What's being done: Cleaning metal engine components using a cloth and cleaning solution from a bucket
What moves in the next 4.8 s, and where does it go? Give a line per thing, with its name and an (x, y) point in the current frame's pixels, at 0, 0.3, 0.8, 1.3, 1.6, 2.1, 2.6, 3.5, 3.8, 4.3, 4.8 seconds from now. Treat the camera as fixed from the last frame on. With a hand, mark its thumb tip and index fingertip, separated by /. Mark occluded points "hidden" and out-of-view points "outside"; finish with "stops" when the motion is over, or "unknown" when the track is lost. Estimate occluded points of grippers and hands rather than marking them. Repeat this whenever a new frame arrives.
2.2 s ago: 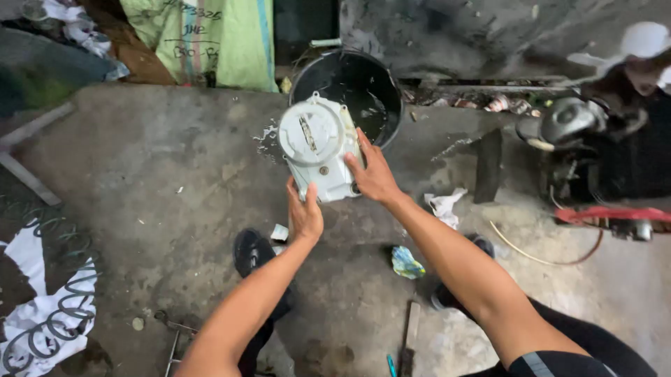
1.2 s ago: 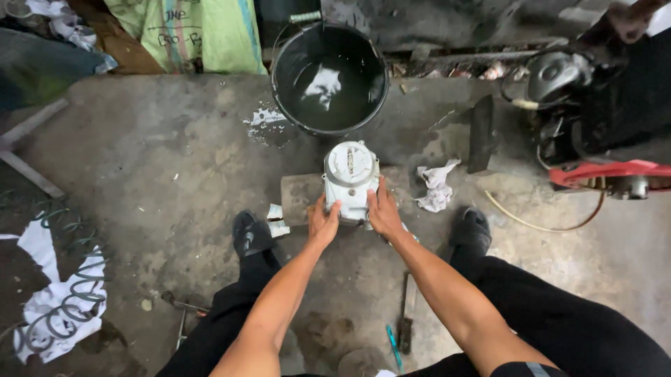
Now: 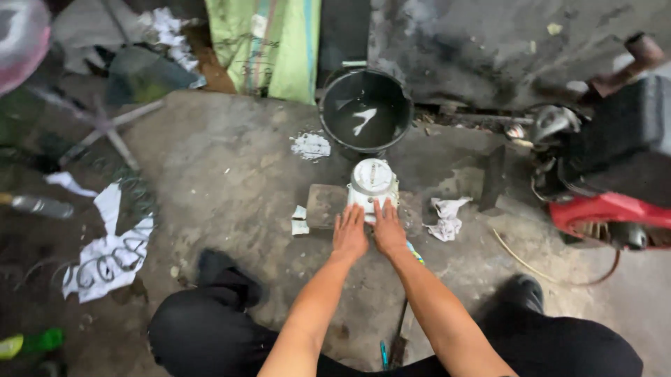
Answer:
silver metal engine cover: (372, 190) (351, 196) (343, 198) (343, 198) (343, 198) (341, 185) (380, 175) (384, 174) (386, 178) (361, 171) (335, 114)
small reddish-brown sandpaper piece with pale back: (300, 227) (300, 227) (300, 227) (299, 225) (297, 221) (375, 205) (405, 199) hidden hidden hidden hidden
left hand: (361, 235)/(361, 210) (342, 240)/(341, 220) (282, 270)/(284, 271) (294, 265)/(298, 267) (303, 253)/(306, 255) (339, 195)/(337, 194) (357, 197)/(345, 198) (359, 204)/(348, 220) (358, 206)/(346, 218) (336, 175)/(327, 181) (313, 127)/(307, 138)
right hand: (370, 223)/(377, 199) (359, 226)/(366, 204) (301, 234)/(301, 226) (300, 230)/(299, 229) (294, 218)/(292, 212) (376, 195)/(370, 187) (409, 182)/(403, 187) (386, 159)/(390, 175) (394, 163)/(393, 173) (409, 167)/(405, 169) (373, 112)/(374, 117)

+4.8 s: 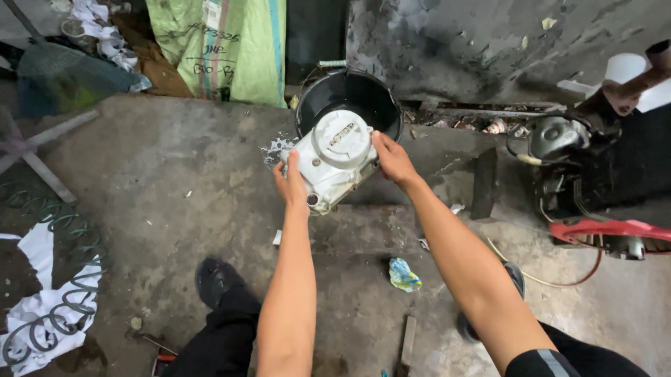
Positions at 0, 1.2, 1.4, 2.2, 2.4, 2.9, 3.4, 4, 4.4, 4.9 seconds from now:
silver metal engine cover: (331, 159) (342, 136) (353, 127) (342, 107) (340, 106) (342, 81) (335, 87) (310, 83) (303, 92) (313, 91)
small reddish-brown sandpaper piece with pale back: hidden hidden hidden (370, 119) (375, 129) (369, 131) (363, 134) (374, 108) hidden hidden
left hand: (294, 151)/(286, 160) (290, 143)/(279, 147) (296, 129)/(285, 138) (301, 126)/(300, 138) (302, 134)/(306, 140) (299, 119)/(306, 128) (274, 127)/(292, 130) (268, 113)/(285, 128) (270, 117)/(292, 136) (271, 118)/(288, 138)
right hand: (367, 134)/(365, 136) (335, 150)/(349, 117) (347, 145)/(356, 119) (375, 125)/(372, 113) (369, 139)/(367, 138) (368, 139)/(368, 142) (359, 135)/(363, 144) (369, 111)/(365, 101) (355, 106)/(334, 97) (359, 101)/(339, 93)

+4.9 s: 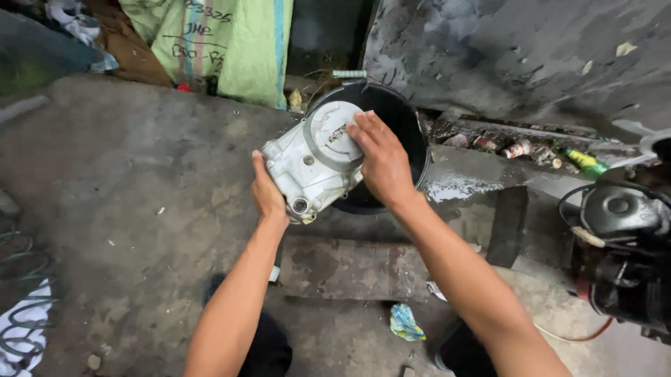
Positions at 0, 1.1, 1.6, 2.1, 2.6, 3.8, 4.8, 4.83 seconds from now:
right hand: (373, 140)/(348, 128) (356, 165)/(328, 151) (375, 144)/(354, 127) (370, 151)/(349, 129) (359, 168)/(337, 146) (360, 157)/(340, 140) (363, 163)/(337, 149) (368, 157)/(344, 142)

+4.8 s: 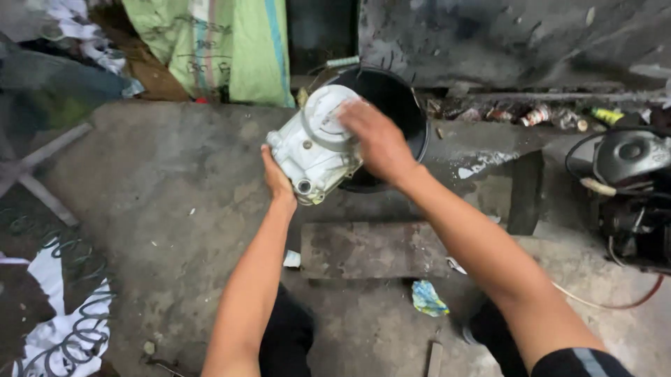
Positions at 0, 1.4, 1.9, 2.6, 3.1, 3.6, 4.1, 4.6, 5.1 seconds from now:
left hand: (265, 138)/(279, 150) (280, 141)/(272, 155) (280, 133)/(272, 147) (278, 133)/(272, 149) (282, 132)/(274, 147) (282, 130)/(273, 148) stops
right hand: (361, 131)/(336, 119) (352, 161)/(325, 145) (353, 145)/(328, 131) (342, 171)/(313, 155) (366, 134)/(346, 115) (350, 134)/(332, 114) (326, 169)/(304, 154) (355, 159)/(331, 143) (363, 127)/(345, 109)

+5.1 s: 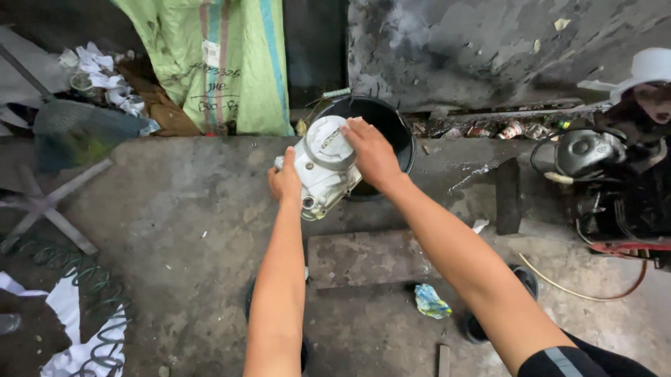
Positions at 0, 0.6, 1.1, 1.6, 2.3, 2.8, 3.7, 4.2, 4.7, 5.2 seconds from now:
right hand: (358, 143)/(342, 129) (338, 180)/(315, 167) (358, 162)/(334, 150) (356, 143)/(338, 130) (353, 152)/(334, 140) (354, 140)/(340, 125) (332, 147)/(320, 136) (309, 168)/(299, 157) (381, 119)/(377, 112) (377, 132)/(371, 129)

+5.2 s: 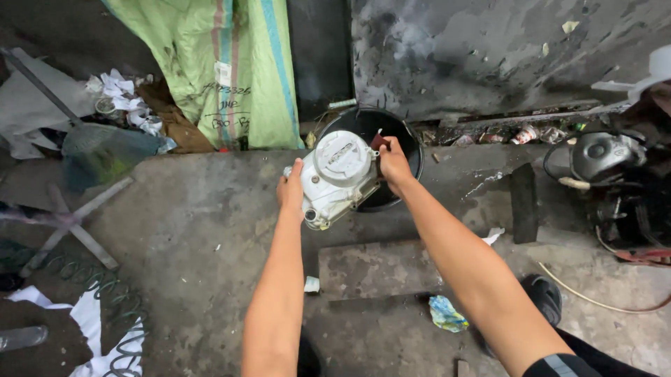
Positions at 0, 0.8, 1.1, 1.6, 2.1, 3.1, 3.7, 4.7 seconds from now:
silver metal engine cover: (332, 178) (389, 262) (380, 267) (387, 271) (383, 269) stops
small reddish-brown sandpaper piece with pale back: (379, 142) (445, 236) (425, 243) (428, 247) hidden hidden hidden hidden
left hand: (301, 160)/(295, 175) (359, 241)/(346, 245) (352, 245)/(339, 251) (360, 256)/(336, 248) (397, 302)/(368, 254) (392, 297)/(370, 254) stops
right hand: (385, 145)/(379, 143) (449, 238)/(449, 232) (431, 242)/(429, 238) (437, 247)/(434, 241) (404, 267)/(393, 253) (399, 255)/(387, 237) (394, 289)/(381, 267) (401, 256)/(390, 237)

